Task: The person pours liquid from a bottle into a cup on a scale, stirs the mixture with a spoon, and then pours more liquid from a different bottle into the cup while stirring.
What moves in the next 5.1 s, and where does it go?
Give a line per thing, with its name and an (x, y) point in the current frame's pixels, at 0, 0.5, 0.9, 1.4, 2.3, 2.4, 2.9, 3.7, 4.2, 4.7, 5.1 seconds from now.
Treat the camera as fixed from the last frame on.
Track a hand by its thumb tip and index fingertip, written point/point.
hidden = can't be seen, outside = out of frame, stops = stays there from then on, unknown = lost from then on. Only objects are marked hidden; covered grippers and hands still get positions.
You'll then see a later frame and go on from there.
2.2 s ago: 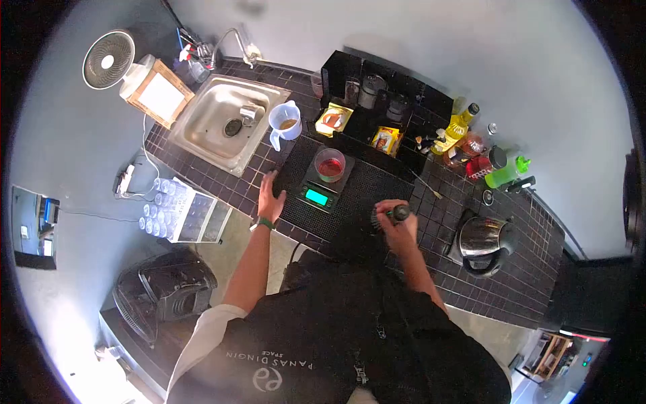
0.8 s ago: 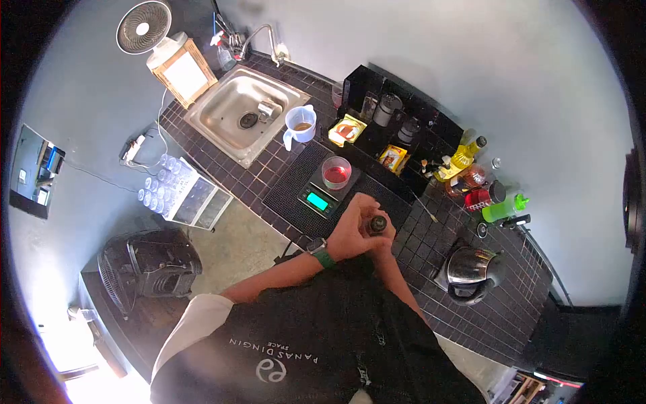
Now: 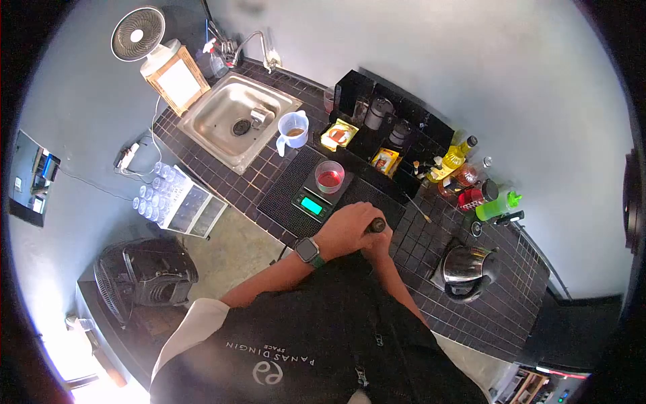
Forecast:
dark ribbed glass bottle: (371, 228) (369, 229) (367, 229) (365, 230) (364, 215) (364, 213) (372, 216) (403, 217) (413, 271) (424, 279) (426, 277)
small black bottle cap: (378, 224) (338, 201) (309, 183) (278, 165) (278, 190) stops
long metal bar spoon: (416, 206) (416, 206) (416, 206) (416, 206) (416, 206) (416, 206) (416, 206) (416, 206) (416, 206) (401, 205) (405, 188)
left hand: (379, 235)/(380, 217) (386, 224)/(380, 214) (373, 240)/(386, 231) (289, 170)/(277, 168) (282, 191)/(278, 181) (282, 191)/(278, 181) (282, 191)/(278, 182) (283, 192)/(277, 176) (347, 217)/(354, 207) (409, 214)/(420, 201) (415, 191)/(416, 190)
right hand: (352, 226)/(363, 215) (360, 221)/(366, 210) (355, 224)/(366, 211) (348, 237)/(366, 216) (343, 228)/(363, 207) (345, 223)/(366, 206) (349, 224)/(369, 209) (373, 229)/(393, 204) (392, 277)/(412, 265) (401, 282)/(425, 271) (403, 280)/(426, 270)

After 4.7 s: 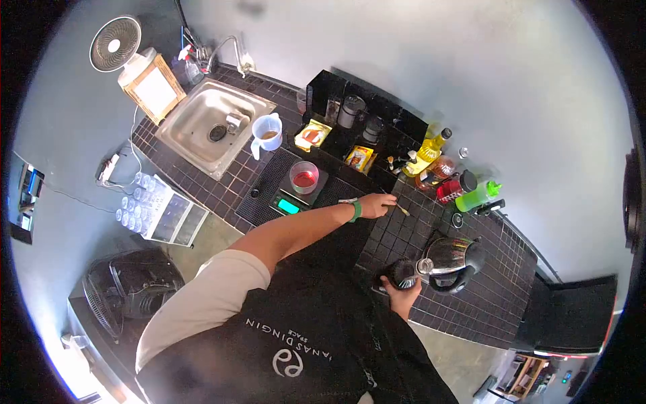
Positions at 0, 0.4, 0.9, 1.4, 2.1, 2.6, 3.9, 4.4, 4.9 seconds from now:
dark ribbed glass bottle: (405, 273) (407, 270) (394, 254) (388, 257) (386, 249) (346, 199) (332, 209) (330, 194) (331, 186)
long metal bar spoon: (378, 201) (379, 183) (258, 159) (285, 147) (299, 151) (297, 155) (279, 180) (288, 165) (291, 164)
left hand: (387, 209)/(397, 196) (389, 185)/(390, 184) (258, 156)/(267, 157) (287, 135)/(285, 113) (301, 133)/(300, 127) (295, 135)/(295, 133) (271, 185)/(266, 183) (283, 158)/(280, 154) (286, 158)/(284, 152)
right hand: (382, 277)/(406, 264) (384, 275)/(407, 264) (372, 261)/(396, 246) (366, 267)/(388, 251) (365, 259)/(387, 240) (336, 222)/(351, 194) (326, 234)/(339, 204) (327, 219)/(340, 189) (332, 212)/(342, 184)

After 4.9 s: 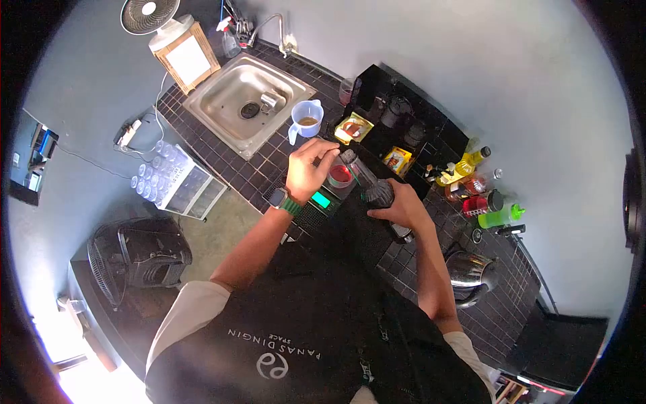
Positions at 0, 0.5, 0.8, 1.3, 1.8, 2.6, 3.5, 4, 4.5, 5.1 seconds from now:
dark ribbed glass bottle: (374, 188) (377, 182) (379, 181) (380, 180) (382, 178) stops
left hand: (337, 153)/(336, 147) (335, 147)/(335, 142) (337, 147)/(336, 142) (338, 145)/(339, 138) (338, 144)/(338, 138) (337, 142)/(339, 136) (332, 139)/(333, 132) stops
right hand: (372, 214)/(385, 187) (377, 208)/(389, 181) (378, 206)/(390, 179) (381, 206)/(393, 178) (385, 203)/(394, 175) stops

